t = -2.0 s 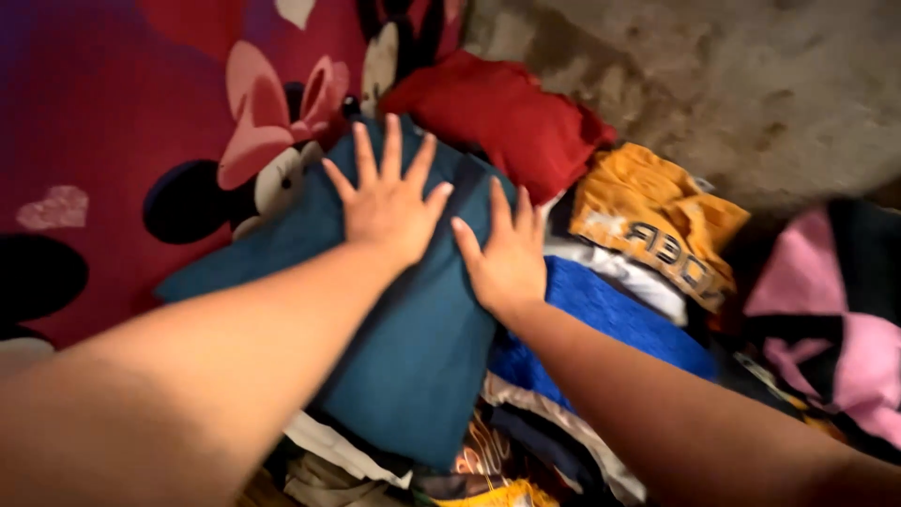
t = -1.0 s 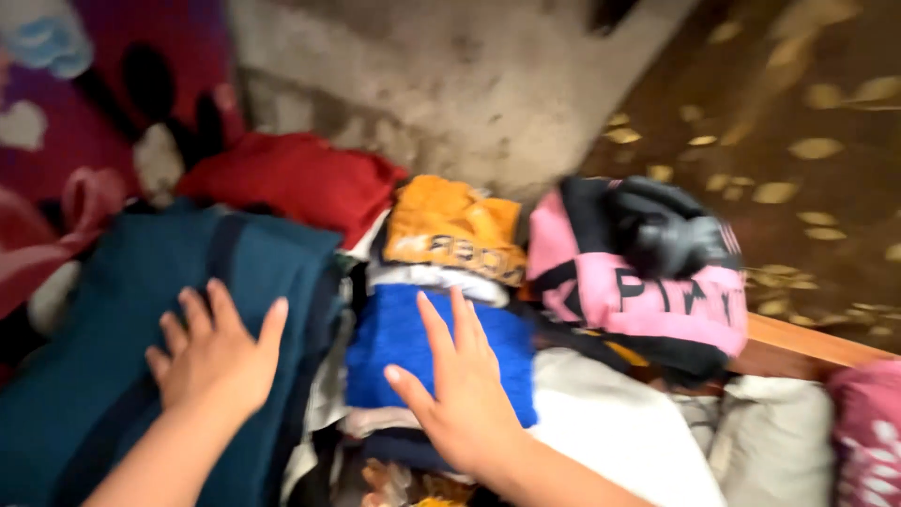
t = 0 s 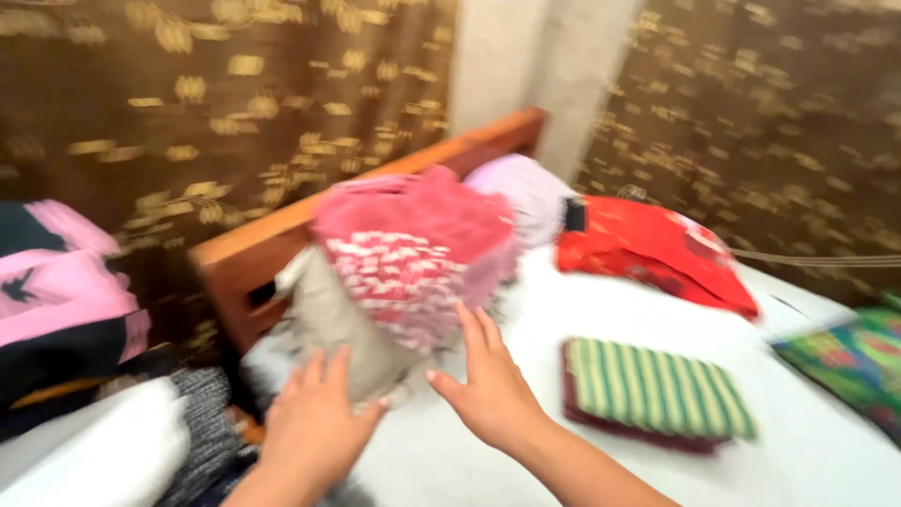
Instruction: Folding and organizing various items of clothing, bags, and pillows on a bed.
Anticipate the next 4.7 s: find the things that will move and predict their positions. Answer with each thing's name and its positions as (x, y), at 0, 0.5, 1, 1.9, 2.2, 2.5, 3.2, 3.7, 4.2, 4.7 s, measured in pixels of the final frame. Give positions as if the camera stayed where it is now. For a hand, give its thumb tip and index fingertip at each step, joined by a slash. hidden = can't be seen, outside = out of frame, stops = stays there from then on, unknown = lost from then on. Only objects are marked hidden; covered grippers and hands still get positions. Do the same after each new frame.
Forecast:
left hand: (383, 403)/(337, 345) (575, 371)/(549, 326) (614, 363)/(578, 354) (705, 412)/(660, 393) (760, 468)/(714, 431) outside/(744, 501) (658, 392)/(614, 378) (623, 365)/(593, 358) (605, 382)/(563, 387) (610, 362)/(605, 373)
right hand: (430, 378)/(463, 303) (625, 371)/(674, 341) (708, 408)/(750, 417) (764, 435)/(795, 458) (801, 492)/outside outside (770, 443)/(792, 465) (698, 405)/(712, 416) (719, 422)/(732, 451) (725, 411)/(707, 417)

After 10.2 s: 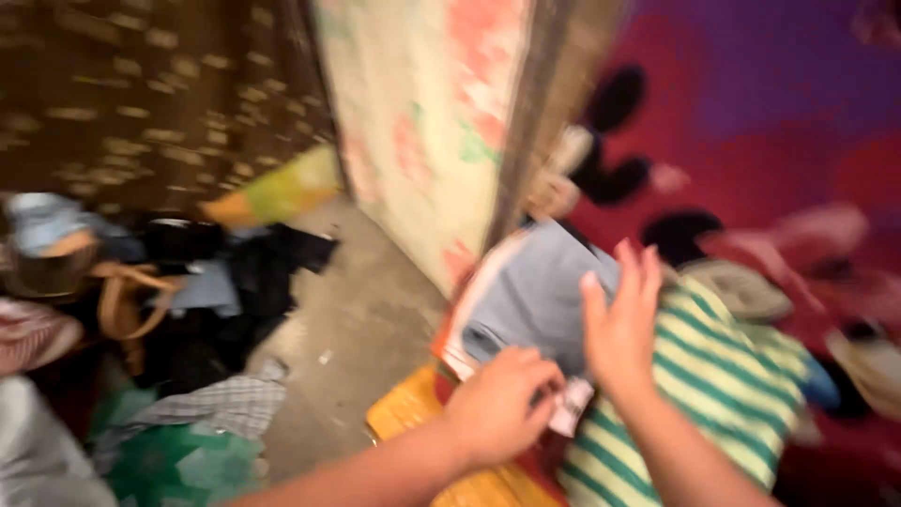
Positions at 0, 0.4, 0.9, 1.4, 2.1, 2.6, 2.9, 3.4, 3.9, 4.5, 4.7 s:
gray fabric tote bag: hidden outside outside outside outside outside outside outside outside (73, 270) (76, 275)
left hand: (554, 403)/(551, 396) (319, 340)/(303, 294) outside outside outside outside outside outside outside outside/(18, 105) outside/(61, 105)
right hand: (590, 280)/(625, 244) (303, 282)/(325, 236) outside outside outside outside outside outside outside (91, 332)/(102, 318) (109, 262)/(117, 265)

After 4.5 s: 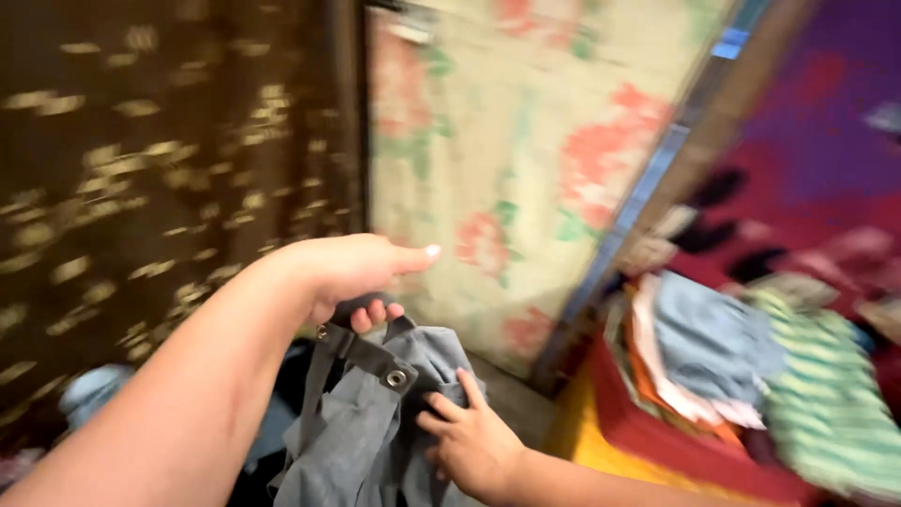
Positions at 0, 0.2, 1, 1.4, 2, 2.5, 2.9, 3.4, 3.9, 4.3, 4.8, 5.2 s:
gray fabric tote bag: (377, 430) (418, 428) outside outside outside outside outside (803, 496) (787, 460) (797, 471) (840, 466) (890, 503)
left hand: (434, 251)/(413, 279) (531, 247)/(510, 272) outside outside (688, 320)/(691, 335) (675, 301)/(676, 316) (637, 323)/(635, 342) (649, 365)/(647, 381) (631, 331)/(629, 344) (641, 290)/(626, 298) outside outside
right hand: (445, 482)/(443, 465) (476, 402)/(476, 403) outside outside outside outside outside outside outside/(899, 382) (890, 386)/(889, 378) outside outside

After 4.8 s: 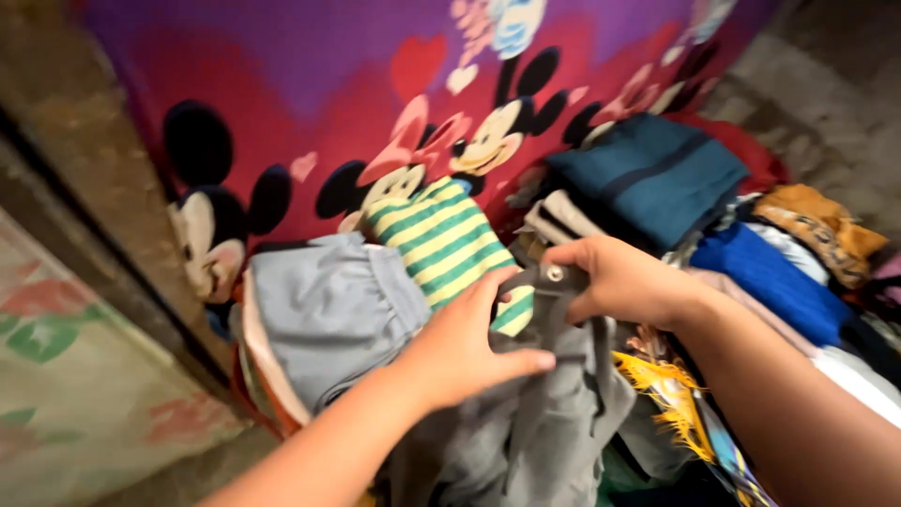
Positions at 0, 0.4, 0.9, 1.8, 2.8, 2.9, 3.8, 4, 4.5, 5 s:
gray fabric tote bag: (521, 415) (562, 416) (557, 418) (568, 406) (578, 422) (578, 424) (588, 440) (593, 438) (566, 421) (605, 420)
left hand: (541, 350)/(506, 264) (638, 351)/(622, 328) (622, 280)/(623, 301) (672, 338)/(671, 372) (644, 341)/(636, 332) (638, 334)/(626, 328) (682, 358)/(645, 347) (682, 371)/(643, 364) (662, 350)/(617, 369) (719, 350)/(699, 334)
right hand: (573, 325)/(542, 299) (648, 318)/(637, 264) (711, 388)/(692, 370) (674, 374)/(686, 360) (704, 359)/(682, 341) (693, 357)/(678, 340) (675, 355)/(658, 352) (674, 362)/(663, 364) (701, 371)/(670, 341) (771, 391)/(751, 362)

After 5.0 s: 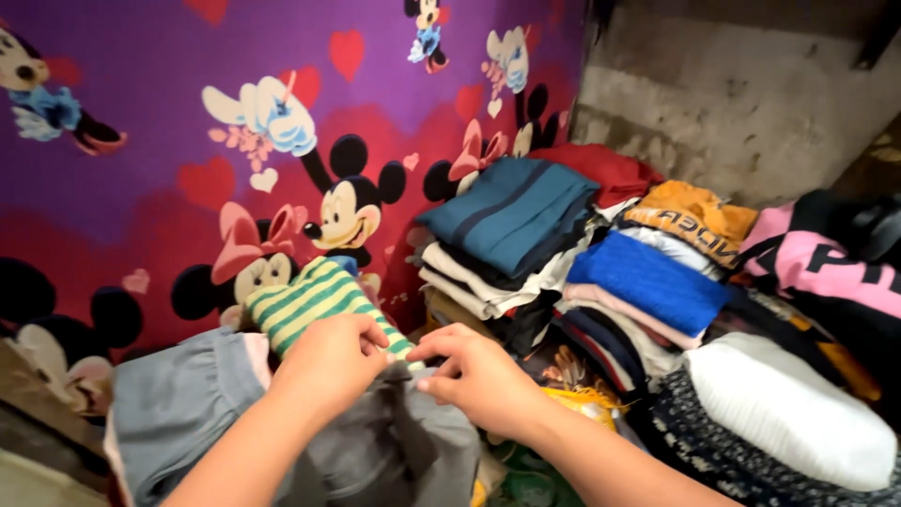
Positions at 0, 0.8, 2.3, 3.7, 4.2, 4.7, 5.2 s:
gray fabric tote bag: (387, 451) (410, 415) stops
beige cloth bag: hidden hidden (482, 402) (450, 419) (445, 410) (481, 395) (497, 351)
left hand: (386, 360)/(378, 350) (485, 313)/(477, 309) (479, 356)/(456, 340) (464, 382)/(450, 361) (472, 376)/(451, 341) (479, 388)/(460, 346) (491, 330)/(479, 319)
right hand: (421, 387)/(412, 365) (490, 342)/(485, 327) (491, 399)/(488, 387) (446, 435)/(451, 422) (457, 418)/(459, 431) (460, 364)/(463, 373) (489, 309)/(496, 317)

